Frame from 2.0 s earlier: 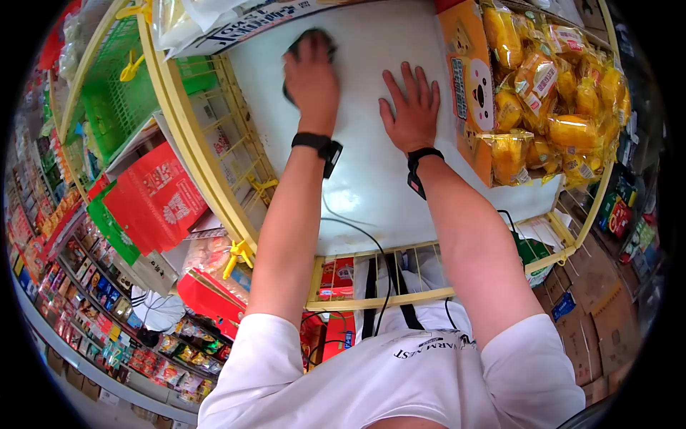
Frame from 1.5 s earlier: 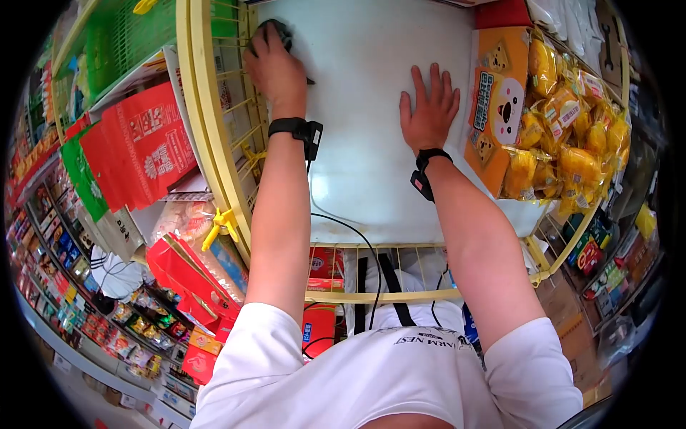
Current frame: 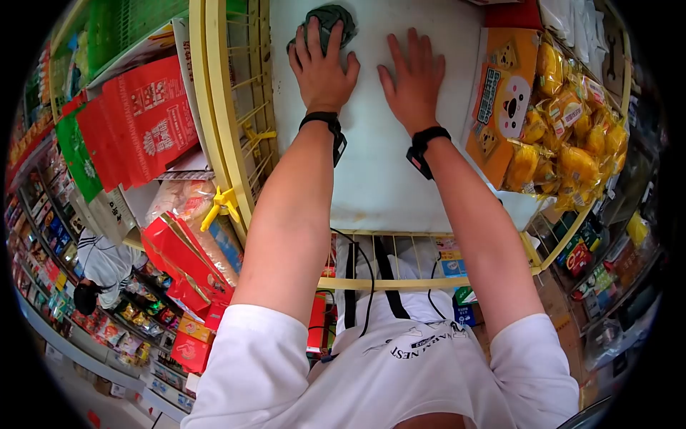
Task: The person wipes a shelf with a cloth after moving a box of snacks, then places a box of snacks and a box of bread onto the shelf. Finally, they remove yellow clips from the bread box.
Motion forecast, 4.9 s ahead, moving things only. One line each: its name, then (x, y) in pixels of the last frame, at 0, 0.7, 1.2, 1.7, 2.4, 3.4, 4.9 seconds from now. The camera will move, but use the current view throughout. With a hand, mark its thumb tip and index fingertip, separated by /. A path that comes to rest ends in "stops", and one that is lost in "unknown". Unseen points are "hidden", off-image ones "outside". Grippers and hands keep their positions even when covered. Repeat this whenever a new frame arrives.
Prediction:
dark green cloth: (326, 28) (326, 18) (327, 16) (311, 4) (327, 8) (315, 34) (301, 95)
left hand: (351, 51)/(341, 22) (338, 32)/(334, 13) (331, 31)/(336, 13) (315, 16)/outside (329, 21)/outside (314, 51)/(329, 27) (317, 110)/(318, 84)

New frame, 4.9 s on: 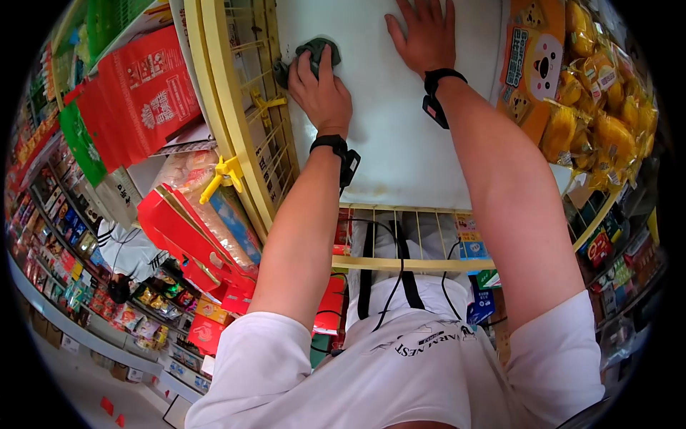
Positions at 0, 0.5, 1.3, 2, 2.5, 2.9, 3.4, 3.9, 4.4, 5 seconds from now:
dark green cloth: (311, 58) (307, 50) (309, 21) (426, 115) (404, 101) (440, 142) (506, 263) (636, 219) (566, 162) (566, 162)
left hand: (330, 73)/(329, 46) (330, 71)/(329, 45) (319, 48)/(323, 22) (436, 156)/(453, 158) (428, 143)/(449, 134) (487, 252)/(504, 237) (514, 347)/(525, 347) (596, 330)/(611, 339) (539, 296)/(537, 296) (488, 256)/(483, 255)
right hand: (391, 19)/outside (393, 18)/outside (516, 245)/(530, 234) (506, 239)/(512, 230) (508, 242)/(510, 234) (506, 257)/(509, 246) (522, 343)/(522, 331) (529, 315)/(526, 309) (498, 297)/(490, 293) (476, 268)/(474, 267)

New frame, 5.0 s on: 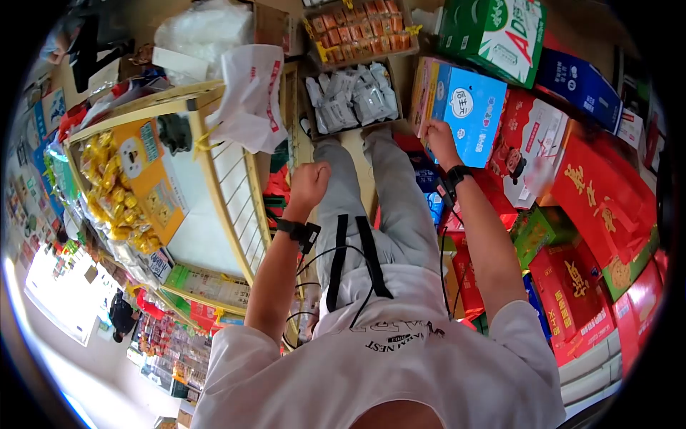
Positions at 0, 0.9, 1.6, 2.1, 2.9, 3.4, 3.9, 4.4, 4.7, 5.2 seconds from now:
cardboard box of white snack bags: (352, 99) (353, 86) (350, 98) (348, 104) (361, 167) (349, 258) (248, 344) (196, 338) (194, 323) (187, 301)
left hand: (326, 167)/(325, 174) (320, 71)/(320, 74) (312, 109)/(308, 114) (310, 119)/(306, 123) (297, 199)/(296, 201) (280, 277)/(280, 281) (246, 341)/(251, 339) (231, 353)/(237, 355) (229, 340)/(234, 341) (217, 317)/(223, 319)
right hand: (428, 128)/(423, 133) (389, 85)/(388, 77) (393, 86)/(403, 94) (391, 88)/(401, 95) (453, 137)/(462, 145) (502, 182)/(512, 176) (327, 285)/(378, 256) (172, 328)/(181, 317) (173, 308)/(181, 302) (165, 268)/(176, 263)

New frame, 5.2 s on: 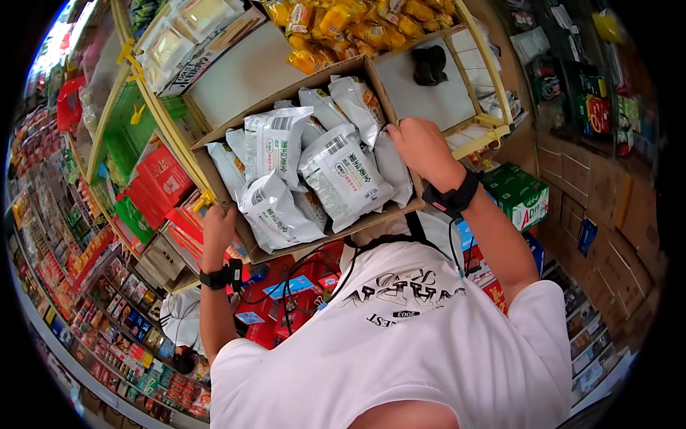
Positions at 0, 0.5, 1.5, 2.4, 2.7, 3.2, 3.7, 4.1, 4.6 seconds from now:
cardboard box of white snack bags: (305, 161) (304, 162) (275, 176) (271, 171) (276, 171) (286, 168) (290, 171) (296, 168) (299, 169)
left hand: (233, 203)/(228, 211) (223, 206)/(220, 209) (200, 221)/(197, 224) (201, 233)/(197, 240) (219, 234)/(216, 243) (235, 226)/(233, 232) (241, 210)/(235, 218) (249, 196)/(247, 204) (255, 216)/(248, 207)
right hand: (389, 124)/(405, 137) (384, 127)/(395, 140) (349, 143)/(354, 151) (340, 135)/(349, 140) (338, 118)/(342, 121) (349, 118)/(358, 122) (351, 135)/(359, 141) (356, 135)/(362, 140) (356, 133)/(363, 136)

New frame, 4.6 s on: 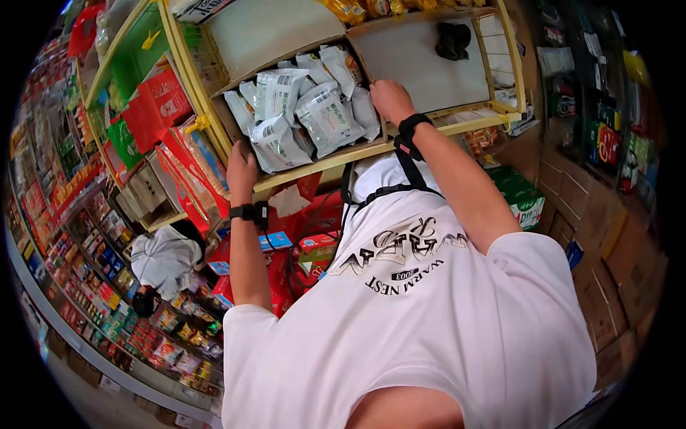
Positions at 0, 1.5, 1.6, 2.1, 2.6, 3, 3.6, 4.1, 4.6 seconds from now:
dark green cloth: (452, 41) (449, 35) (445, 35) (416, 49) (431, 51) (443, 98) (414, 122) (427, 121) (462, 114)
cardboard box of white snack bags: (302, 109) (301, 107) (298, 107) (301, 107) (317, 102) (322, 102) (317, 105) (329, 103) (366, 87)
left hand: (248, 152)/(242, 143) (378, 87)/(359, 71) (372, 88)/(354, 66) (372, 94)/(356, 63) (397, 82)/(373, 53) (396, 79)/(378, 62) (266, 149)/(251, 135) (273, 146)/(261, 128) (311, 132)/(301, 113)
right hand: (368, 84)/(374, 90) (429, 49)/(440, 35) (433, 40)/(443, 21) (415, 43)/(413, 27) (439, 34)/(436, 19) (445, 84)/(438, 79) (400, 116)/(412, 111) (414, 114)/(424, 109) (454, 104)/(461, 97)

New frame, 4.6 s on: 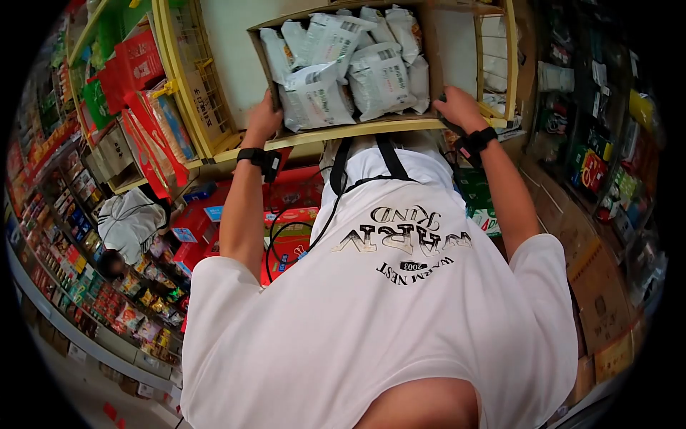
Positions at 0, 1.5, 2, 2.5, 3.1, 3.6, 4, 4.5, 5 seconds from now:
dark green cloth: (444, 112) (290, 80) (241, 5) (270, 41) (307, 92) (284, 54) (499, 150) (513, 198) (515, 189)
cardboard box of white snack bags: (345, 66) (426, 55) stops
left hand: (279, 105)/(272, 84) (305, 84)/(299, 61) (245, 13)/outside outside (310, 103)/(323, 105) (279, 51)/(281, 38) (486, 153)/(500, 138) (507, 196)/(517, 189) (514, 187)/(523, 186)
right hand: (436, 99)/(445, 94) (293, 84)/(296, 76) (291, 49)/(286, 28) (307, 49)/(308, 20) (318, 79)/(322, 68) (492, 192)/(493, 186) (500, 225)/(492, 229) (489, 235)/(490, 232) (506, 229)/(506, 225)

